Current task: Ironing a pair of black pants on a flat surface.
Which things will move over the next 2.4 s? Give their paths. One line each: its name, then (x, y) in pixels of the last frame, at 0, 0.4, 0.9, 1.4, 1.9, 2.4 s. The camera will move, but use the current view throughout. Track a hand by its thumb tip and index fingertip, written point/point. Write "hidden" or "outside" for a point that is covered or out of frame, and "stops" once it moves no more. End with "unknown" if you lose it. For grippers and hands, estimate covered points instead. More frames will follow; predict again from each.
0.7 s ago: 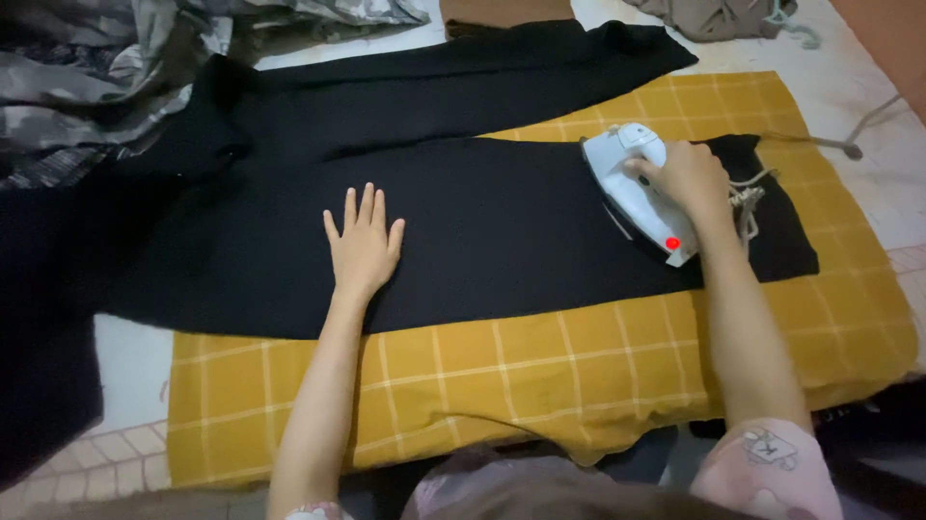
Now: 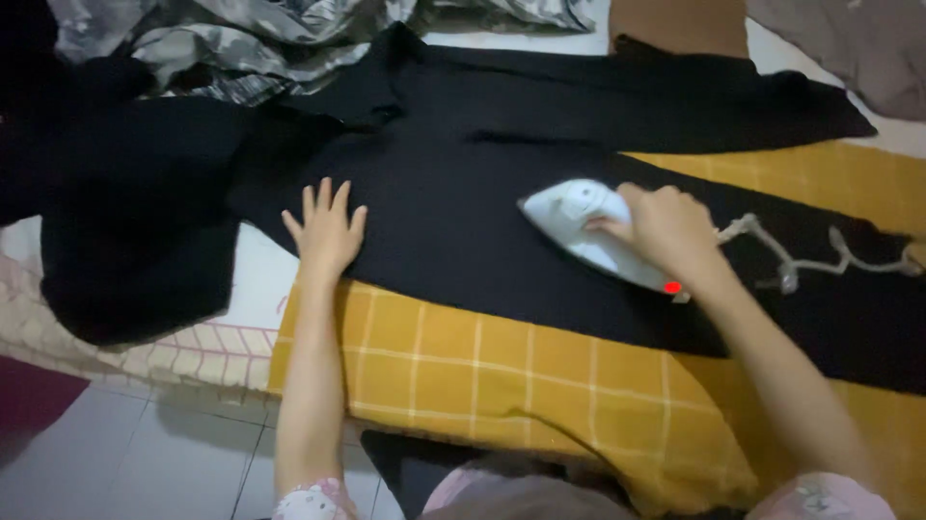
white and light blue clothes iron: (600, 235) (554, 195) (508, 218) (447, 197) (416, 171) (377, 158)
left hand: (361, 207)/(342, 181) (293, 213)/(277, 195) (251, 190)/(231, 187) (306, 120)/(286, 93) (261, 81)/(252, 86) (256, 143)/(262, 130)
right hand: (588, 231)/(626, 211) (532, 180)/(571, 173) (490, 206)/(523, 192) (424, 196)/(458, 173) (391, 167)/(427, 149) (356, 151)/(389, 130)

